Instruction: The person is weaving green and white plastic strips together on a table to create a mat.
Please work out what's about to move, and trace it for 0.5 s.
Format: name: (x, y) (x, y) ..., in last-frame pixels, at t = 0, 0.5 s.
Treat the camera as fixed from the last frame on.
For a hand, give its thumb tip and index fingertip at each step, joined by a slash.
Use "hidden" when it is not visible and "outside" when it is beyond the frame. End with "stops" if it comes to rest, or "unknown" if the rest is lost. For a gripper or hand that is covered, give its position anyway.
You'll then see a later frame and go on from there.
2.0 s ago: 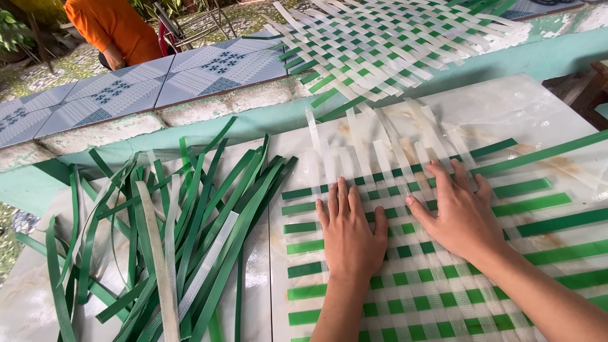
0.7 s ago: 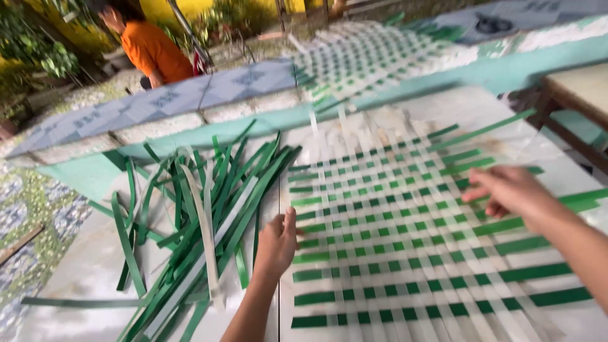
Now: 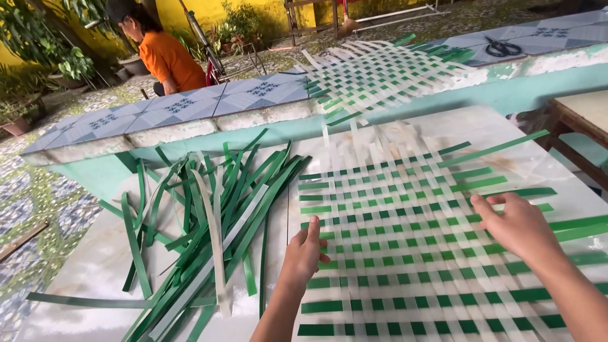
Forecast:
partly woven green and white mat: (399, 238) (421, 245)
left hand: (312, 218)/(319, 230) (325, 237)/(336, 247)
right hand: (472, 196)/(485, 205) (525, 203)/(526, 213)

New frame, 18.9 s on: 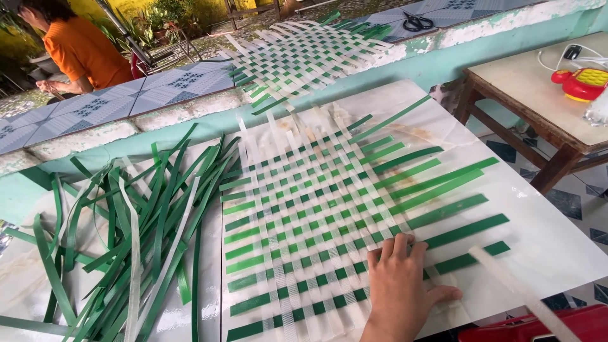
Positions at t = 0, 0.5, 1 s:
left hand: (462, 294)/(423, 255) (464, 287)/(428, 249) (450, 271)/(429, 249)

